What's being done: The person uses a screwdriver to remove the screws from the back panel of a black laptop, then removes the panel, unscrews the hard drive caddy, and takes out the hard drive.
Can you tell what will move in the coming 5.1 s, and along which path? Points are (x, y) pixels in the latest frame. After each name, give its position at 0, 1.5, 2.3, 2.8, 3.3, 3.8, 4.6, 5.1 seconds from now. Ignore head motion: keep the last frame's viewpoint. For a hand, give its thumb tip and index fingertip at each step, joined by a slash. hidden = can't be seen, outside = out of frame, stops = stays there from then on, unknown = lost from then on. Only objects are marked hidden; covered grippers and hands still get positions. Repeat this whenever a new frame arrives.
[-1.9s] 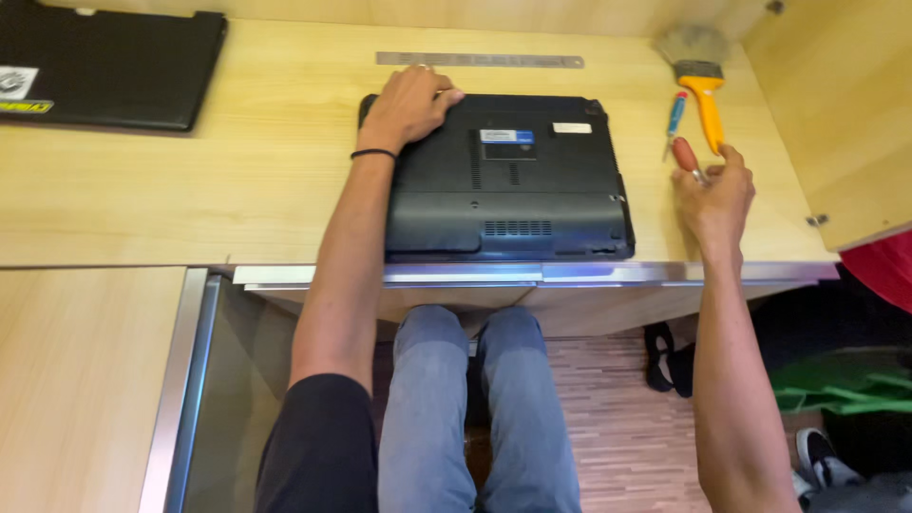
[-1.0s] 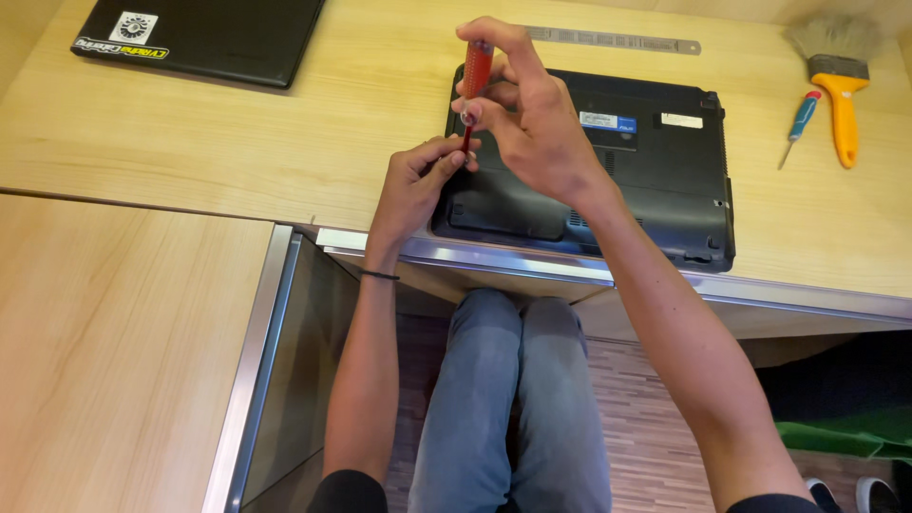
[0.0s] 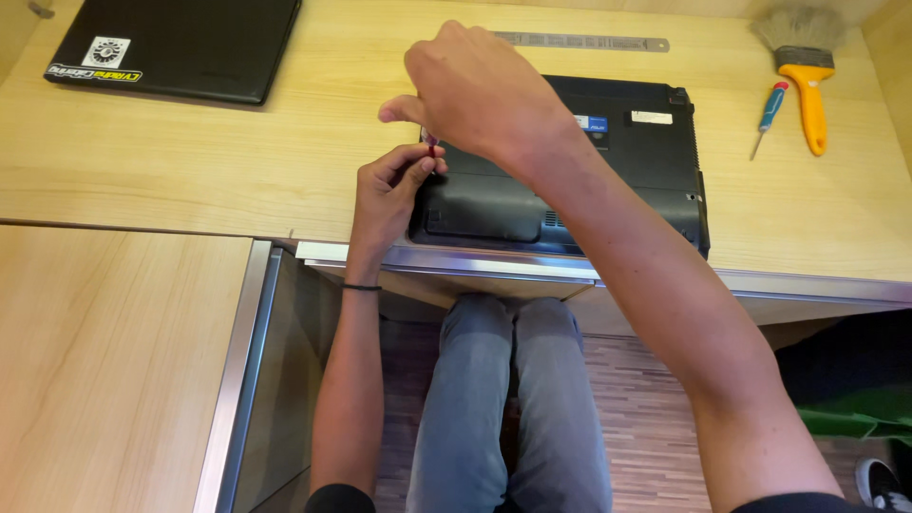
red-handled screwdriver: (430, 138) (431, 125) (430, 126) (430, 132) (413, 115) (425, 117) (486, 123) (484, 129)
left hand: (432, 158)/(438, 153) (446, 152)/(440, 153) (444, 152)/(429, 157) (442, 152)/(434, 157) (425, 156)/(434, 142) (431, 156)/(428, 137) (421, 152)/(434, 142) (417, 152)/(425, 139)
right hand: (382, 112)/(451, 100) (424, 119)/(426, 129) (416, 105)/(427, 107) (396, 116)/(379, 75) (422, 118)/(348, 57) (412, 117)/(375, 71) (481, 88)/(496, 103) (484, 97)/(499, 110)

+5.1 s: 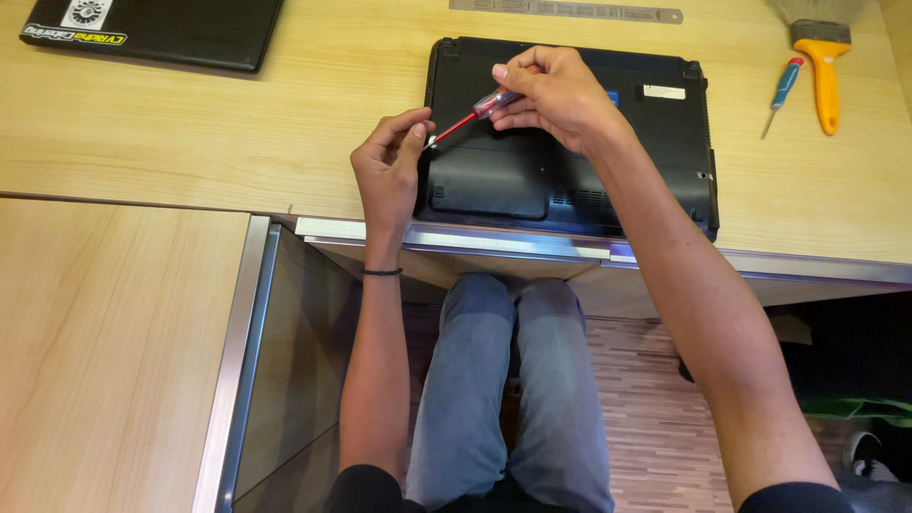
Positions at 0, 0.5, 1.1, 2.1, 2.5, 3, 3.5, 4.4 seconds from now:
red-handled screwdriver: (492, 103) (493, 113) (497, 89) (443, 85) (435, 76) (433, 75) (457, 71) (477, 62)
left hand: (422, 125)/(430, 113) (418, 150)/(433, 126) (435, 142)/(446, 126) (447, 133)/(431, 138) (434, 128)/(441, 118) stops
right hand: (492, 68)/(508, 82) (494, 72)/(513, 105) (503, 48)/(515, 51) (409, 103)/(431, 67) (431, 76)/(435, 60) (430, 78)/(426, 62) (444, 62)/(463, 55) (478, 29)/(489, 26)

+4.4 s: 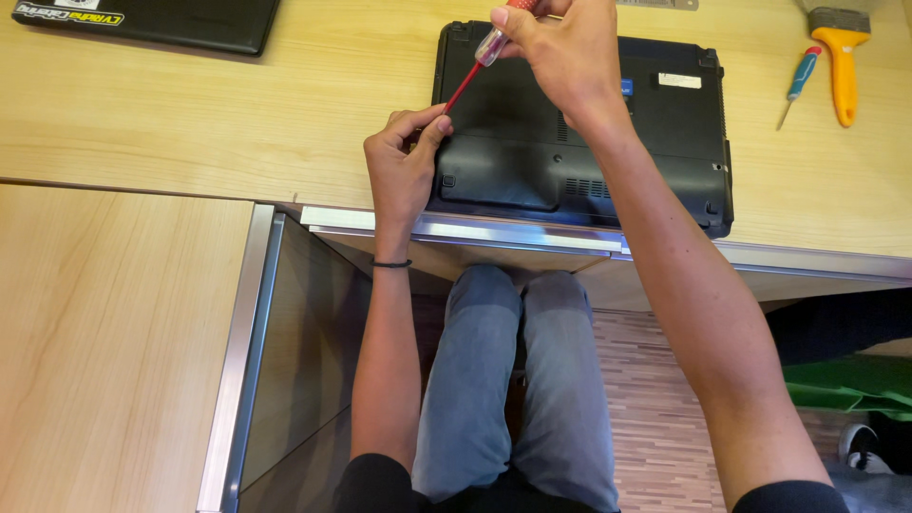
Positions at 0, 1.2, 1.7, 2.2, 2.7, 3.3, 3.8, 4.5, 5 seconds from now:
red-handled screwdriver: (492, 46) (472, 58) (507, 39) (545, 66) (621, 83) (802, 100) (806, 105) (790, 128) (785, 125)
left hand: (447, 120)/(448, 107) (418, 111)/(432, 93) (446, 120)/(450, 101) (475, 129)/(477, 129) (575, 161)/(564, 157) (755, 151)/(759, 151) (749, 153)/(752, 160) (753, 159)/(747, 161) (759, 150)/(771, 149)
right hand: (495, 9)/(507, 7) (467, 30)/(483, 30) outside/(516, 4) (557, 40)/(568, 42) (630, 56)/(651, 48) (812, 92)/(830, 62) (807, 100)/(843, 73) (792, 96)/(809, 104) (825, 129)/(759, 109)

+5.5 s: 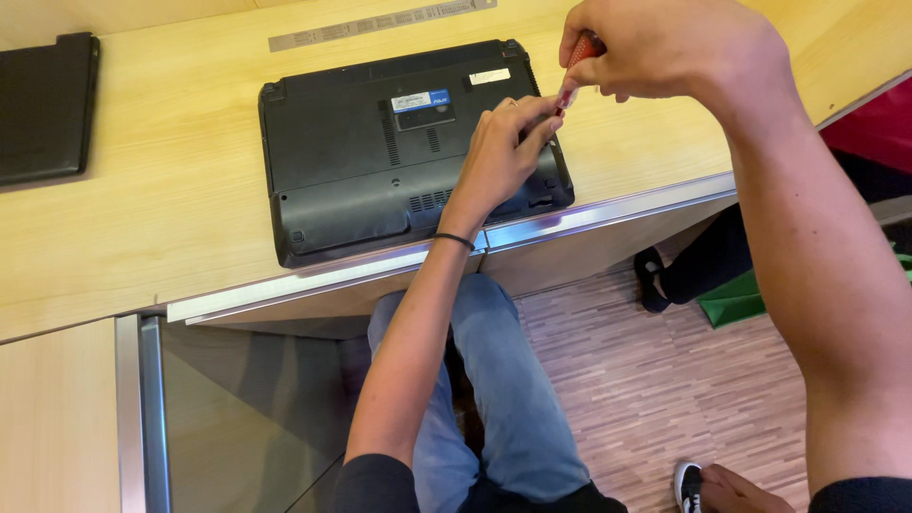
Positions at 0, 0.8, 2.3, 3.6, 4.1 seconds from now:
left hand: (559, 120)/(571, 111) (565, 126)/(569, 126) (573, 121)/(555, 127) (560, 121)/(571, 105) (565, 116)/(563, 109)
right hand: (573, 72)/(577, 74) (602, 91)/(574, 103) (570, 69)/(588, 81) (582, 80)/(564, 46) (574, 77)/(565, 41)

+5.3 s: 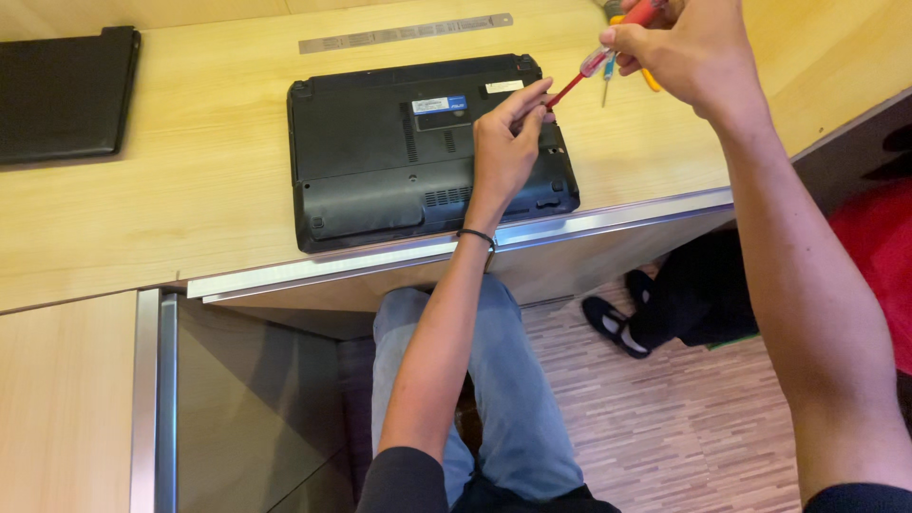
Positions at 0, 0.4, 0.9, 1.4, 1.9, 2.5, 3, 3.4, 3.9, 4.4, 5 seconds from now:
red-handled screwdriver: (596, 60) (603, 53) (582, 109) (559, 118) (559, 118) (559, 118) (559, 118) (559, 118) (566, 118) (601, 114) (518, 71)
black laptop back panel: (436, 192) (436, 192) (436, 192) (432, 194) (433, 197) (434, 193) (415, 106) (418, 113) (407, 111) stops
left hand: (542, 108)/(551, 78) (519, 105)/(500, 51) (424, 237)/(403, 183) (415, 239)/(384, 175) (413, 242)/(374, 186) (399, 240)/(359, 144) (385, 145)/(352, 62) (386, 143)/(360, 97) (319, 99)/(293, 56) (275, 114)/(254, 88) (287, 129)/(280, 100)
right hand: (603, 32)/(620, 27) (630, 24)/(645, 34) (584, 112)/(613, 125) (506, 209)/(536, 120) (496, 231)/(506, 160) (518, 217)/(506, 157) (486, 137)/(484, 89) (486, 131)/(484, 87) (593, 101)/(584, 78) (634, 126)/(639, 109) (621, 11)/(597, 26)

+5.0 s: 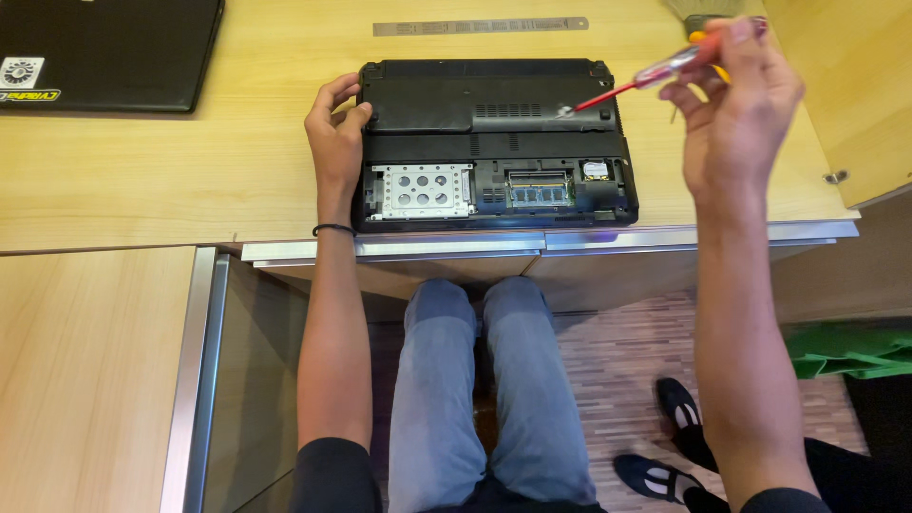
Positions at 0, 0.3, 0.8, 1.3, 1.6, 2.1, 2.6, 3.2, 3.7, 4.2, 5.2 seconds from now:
red-handled screwdriver: (661, 70) (494, 94) (468, 83) (469, 94) (473, 94) (470, 97) (467, 98) (465, 99) (469, 110) (460, 118) (472, 104)
left hand: (362, 106)/(360, 77) (386, 112)/(392, 92) (473, 146)/(480, 143) (475, 145)/(482, 145) (471, 146)/(480, 142) (474, 146)/(480, 141) (474, 146)/(479, 140) (478, 148)/(479, 140) (479, 148)/(479, 143) (480, 143)/(486, 150) (479, 149)/(475, 154)
right hand: (737, 24)/(705, 37) (534, 47)/(527, 48) (469, 69)/(471, 58) (460, 79)/(478, 66) (454, 85)/(487, 64) (458, 87)/(475, 79) (458, 90)/(474, 82) (463, 91)/(477, 88) (451, 102)/(509, 122) (492, 112)/(475, 136) (478, 121)/(453, 133)

